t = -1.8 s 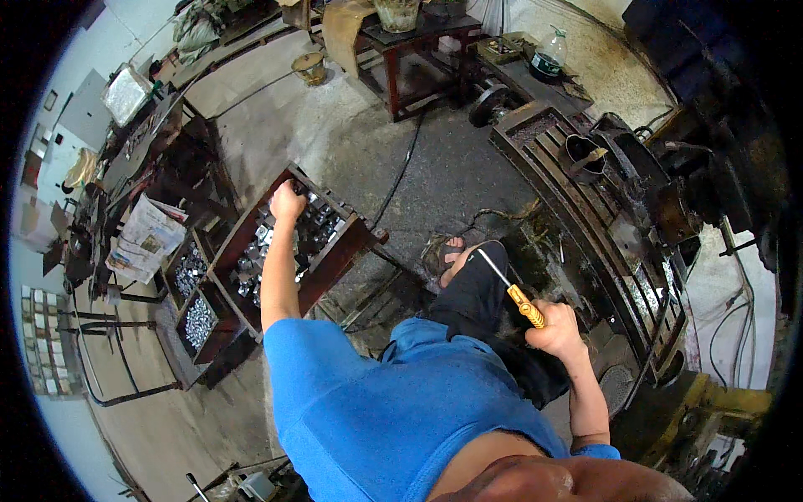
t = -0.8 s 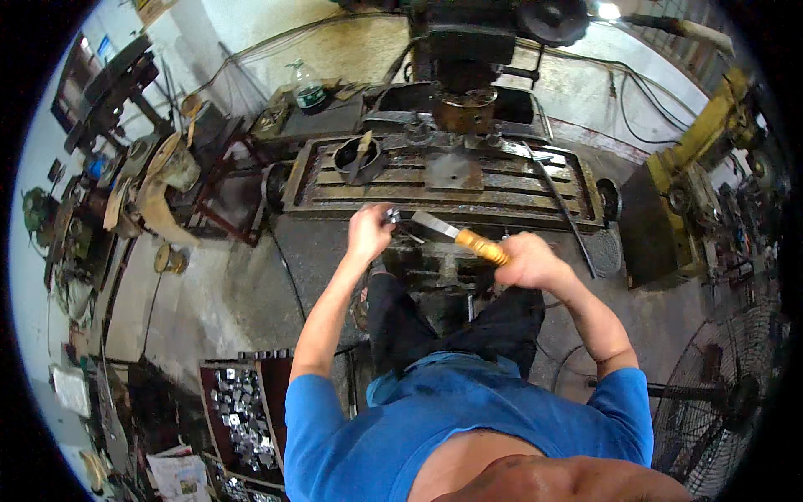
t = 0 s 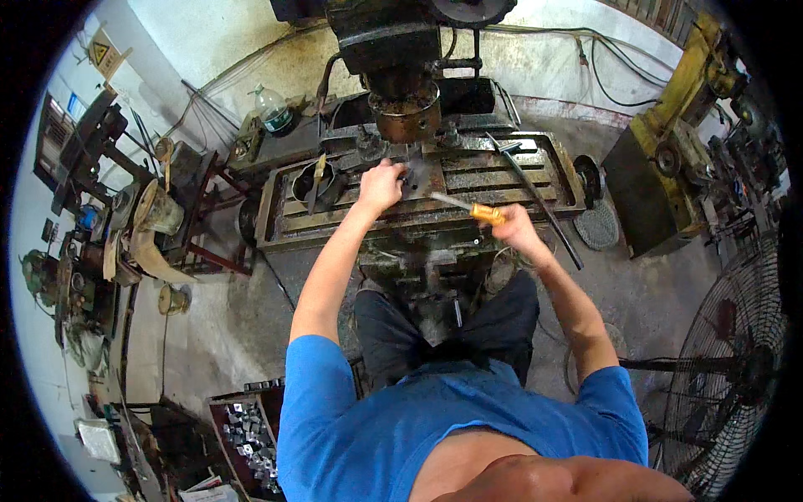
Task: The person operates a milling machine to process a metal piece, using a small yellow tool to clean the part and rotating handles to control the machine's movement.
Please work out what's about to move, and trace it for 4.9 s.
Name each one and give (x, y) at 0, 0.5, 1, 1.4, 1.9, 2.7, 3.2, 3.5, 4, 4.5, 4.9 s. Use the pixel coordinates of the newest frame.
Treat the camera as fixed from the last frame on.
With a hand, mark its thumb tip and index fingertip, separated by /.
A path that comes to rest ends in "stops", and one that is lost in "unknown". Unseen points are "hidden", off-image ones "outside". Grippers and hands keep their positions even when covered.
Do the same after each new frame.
yellow air blow gun: (484, 213) (484, 234) stops
long feed lever with pale grip: hidden hidden outside (606, 59) (610, 55) (598, 69) (598, 71) (597, 74) (589, 81) (580, 87) (591, 90)
small wooden oil brush: (317, 179) (317, 179) (317, 179) (317, 179) (317, 179) (318, 177) (376, 169) (386, 156) (404, 164) (406, 172) (408, 170)
small metal block: (405, 172) (416, 158) (411, 152) (410, 155) (410, 154) hidden hidden hidden hidden hidden hidden
left hand: (401, 182)/(402, 170) (419, 165)/(415, 157) (414, 160)/(402, 156) (418, 160)/(401, 162) (415, 160)/(401, 161) (322, 191)/(306, 177) (357, 181)/(358, 178) (388, 161)/(387, 158) (383, 175)/(384, 172) (384, 185)/(387, 180) (387, 185)/(389, 180)
right hand: (494, 229)/(488, 223) (509, 255)/(505, 242) unknown

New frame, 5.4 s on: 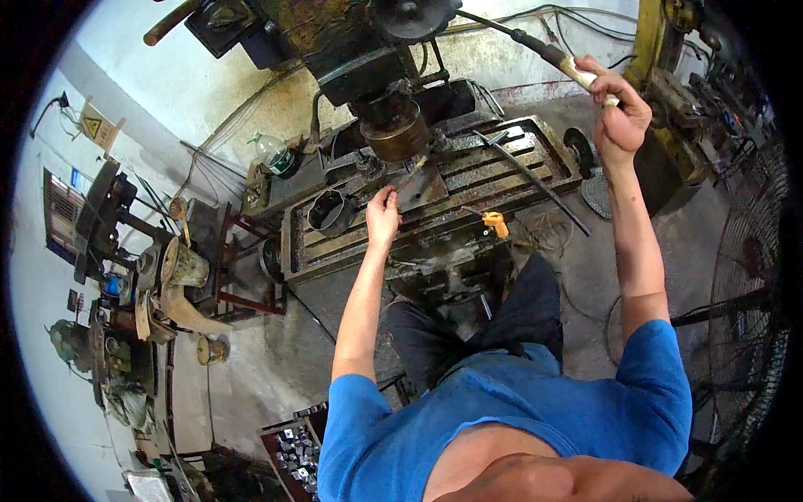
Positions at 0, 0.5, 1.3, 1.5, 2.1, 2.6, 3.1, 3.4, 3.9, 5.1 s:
yellow air blow gun: (494, 222) (494, 222) (494, 222) (494, 222) (500, 199) (438, 181) (483, 168) (476, 190) (466, 229) (450, 265)
long feed lever with pale grip: (546, 53) (543, 17) outside stops
small wooden oil brush: (409, 174) (408, 172) (336, 189) (333, 198) (333, 205) stops
left hand: (395, 193)/(397, 188) (394, 189)/(393, 184) (330, 210)/(329, 204) (337, 214)/(331, 209) (305, 270)/(302, 266) (265, 352)/(260, 349) (283, 462)/(280, 463) (288, 458)/(281, 459) (291, 451)/(288, 447) (298, 449)/(295, 450)
right hand: (610, 106)/(593, 90) (606, 28)/(605, 32) (543, 218)/(535, 202) (517, 237)/(515, 224) (504, 227)/(496, 206) (455, 192)/(466, 184) (504, 182)/(513, 173) (493, 209)/(501, 200) (490, 245)/(491, 234) (477, 273)/(472, 262)

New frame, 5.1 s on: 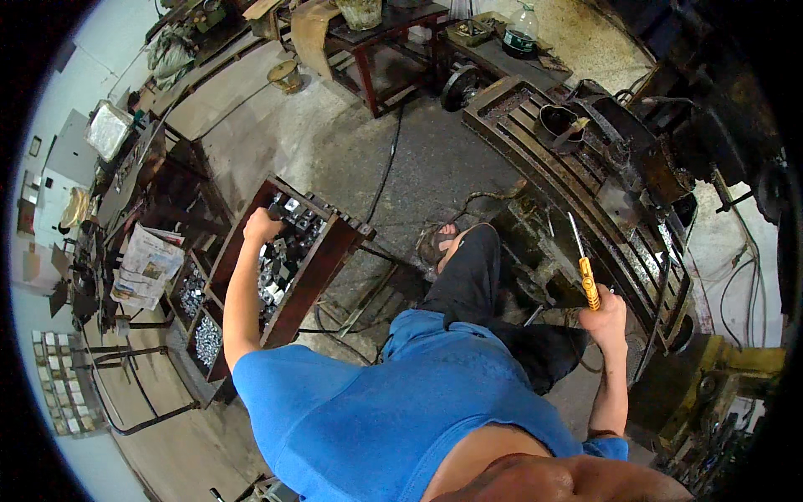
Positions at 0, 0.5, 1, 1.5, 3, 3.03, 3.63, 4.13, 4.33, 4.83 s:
yellow air blow gun: (587, 279) (557, 288) (553, 286) (632, 283) (616, 293) stops
long feed lever with pale grip: hidden hidden hidden hidden hidden hidden (774, 300) (767, 301) (766, 301) (756, 307)
small metal block: (275, 213) (272, 206) (514, 208) (621, 197) (621, 185) (621, 185) (622, 187) (621, 186) (623, 183) (445, 181)
left hand: (279, 224)/(273, 220) (280, 212)/(271, 202) (513, 205)/(511, 201) (617, 207)/(616, 191) (622, 195)/(611, 181) (621, 195)/(609, 181) (621, 193)/(613, 183) (621, 194)/(612, 184) (623, 192)/(616, 181) (452, 159)/(454, 141)
right hand: (591, 308)/(596, 297) (565, 319)/(573, 307) (566, 320)/(571, 309) (624, 298)/(626, 283) unknown

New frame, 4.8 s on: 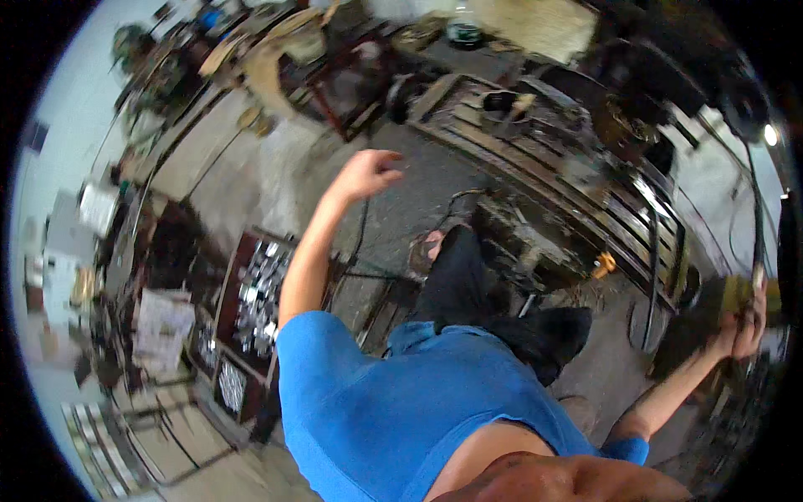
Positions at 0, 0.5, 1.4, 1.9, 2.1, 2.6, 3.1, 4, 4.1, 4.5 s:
yellow air blow gun: (604, 264) (604, 264) (604, 264) (604, 264) (604, 264) (604, 264) (596, 262) (608, 197) stops
long feed lever with pale grip: (759, 238) (751, 232) (763, 232) (771, 236) (775, 225) hidden hidden hidden hidden hidden
small metal block: (402, 195) (249, 254) hidden hidden hidden hidden hidden hidden hidden hidden
small metal block: hidden hidden hidden (234, 240) (237, 213) (429, 149) (495, 166) (510, 191) (512, 192) (538, 191)
left hand: (399, 175)/(399, 156) (255, 253)/(249, 252) (260, 243)/(256, 242) (237, 242)/(233, 238) (226, 217)/(233, 209) (418, 142)/(426, 139) (491, 172)/(496, 156) (515, 194)/(512, 189) (516, 194)/(512, 191) (545, 192)/(540, 196)
right hand: (750, 301)/(753, 282) (744, 312)/(749, 291) (755, 310)/(759, 299) (768, 313)/(774, 299) (779, 305)/(782, 286) unknown

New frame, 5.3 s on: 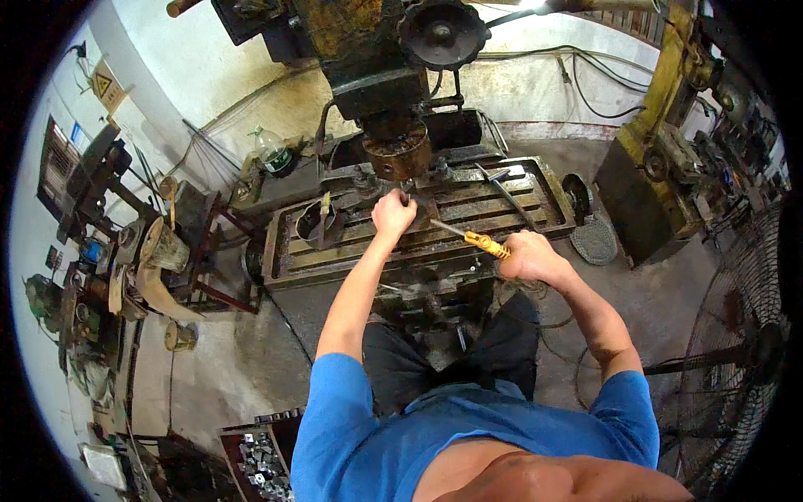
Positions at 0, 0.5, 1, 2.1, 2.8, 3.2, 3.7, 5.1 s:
long feed lever with pale grip: (583, 3) (583, 3) (583, 3) (563, 86) (560, 90) (567, 88) (565, 92) (560, 114)
small wooden oil brush: (324, 213) (324, 213) (324, 213) (324, 213) (324, 213) (322, 214) (381, 200) (407, 203)
left hand: (413, 202)/(401, 204) (410, 209)/(406, 198) (410, 198)/(400, 192) (409, 196)/(396, 200) (407, 195)/(394, 189) (332, 235)/(318, 221) (371, 208)/(371, 206) (393, 214)/(393, 212)
right hand: (512, 265)/(515, 259) (487, 262)/(481, 255) (534, 238)/(526, 217) (635, 152)/(622, 128) (623, 166)/(616, 139) (624, 157)/(619, 126) (623, 163)/(616, 136) (600, 195)/(594, 175)

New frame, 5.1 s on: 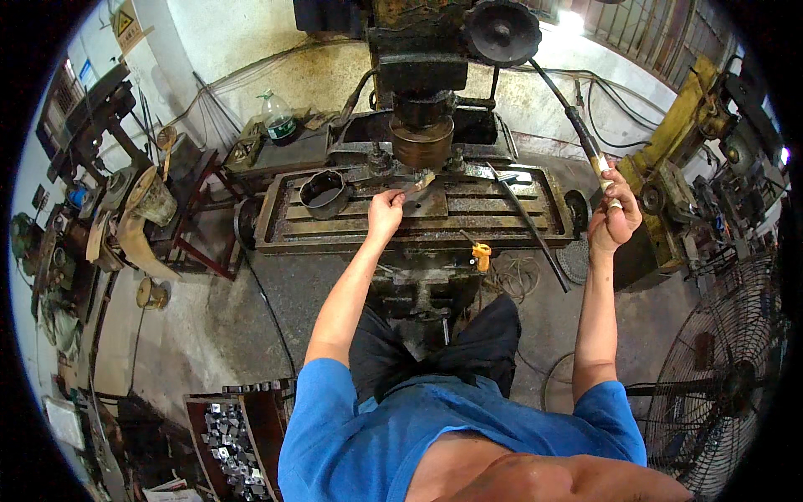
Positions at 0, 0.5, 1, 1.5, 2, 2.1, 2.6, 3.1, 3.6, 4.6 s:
yellow air blow gun: (481, 255) (481, 255) (481, 255) (481, 255) (481, 255) (481, 255) (484, 251) (445, 207) (473, 221) (442, 261)
long feed lever with pale grip: (583, 132) (590, 126) (605, 109) (620, 49) (622, 44) (622, 44) (622, 44) (622, 44) hidden hidden
small wooden oil brush: (418, 187) (417, 181) (421, 178) (408, 178) (331, 175) (330, 179) (329, 187) stops
left hand: (401, 195)/(401, 194) (402, 194)/(399, 187) (407, 191)/(406, 186) (397, 187)/(394, 182) (324, 194)/(320, 186) (327, 199)/(323, 188) (275, 249)/(262, 238) (178, 387)/(176, 387) (191, 428)/(188, 430) (211, 415)/(209, 413)
right hand: (610, 210)/(608, 191) (623, 188)/(618, 173) (650, 153)/(644, 142) (684, 62)/(675, 53) (517, 263)/(512, 252) (498, 274)/(497, 271) (482, 274)/(481, 259) (462, 224)/(469, 221) (495, 237)/(502, 227) (467, 285)/(466, 268)

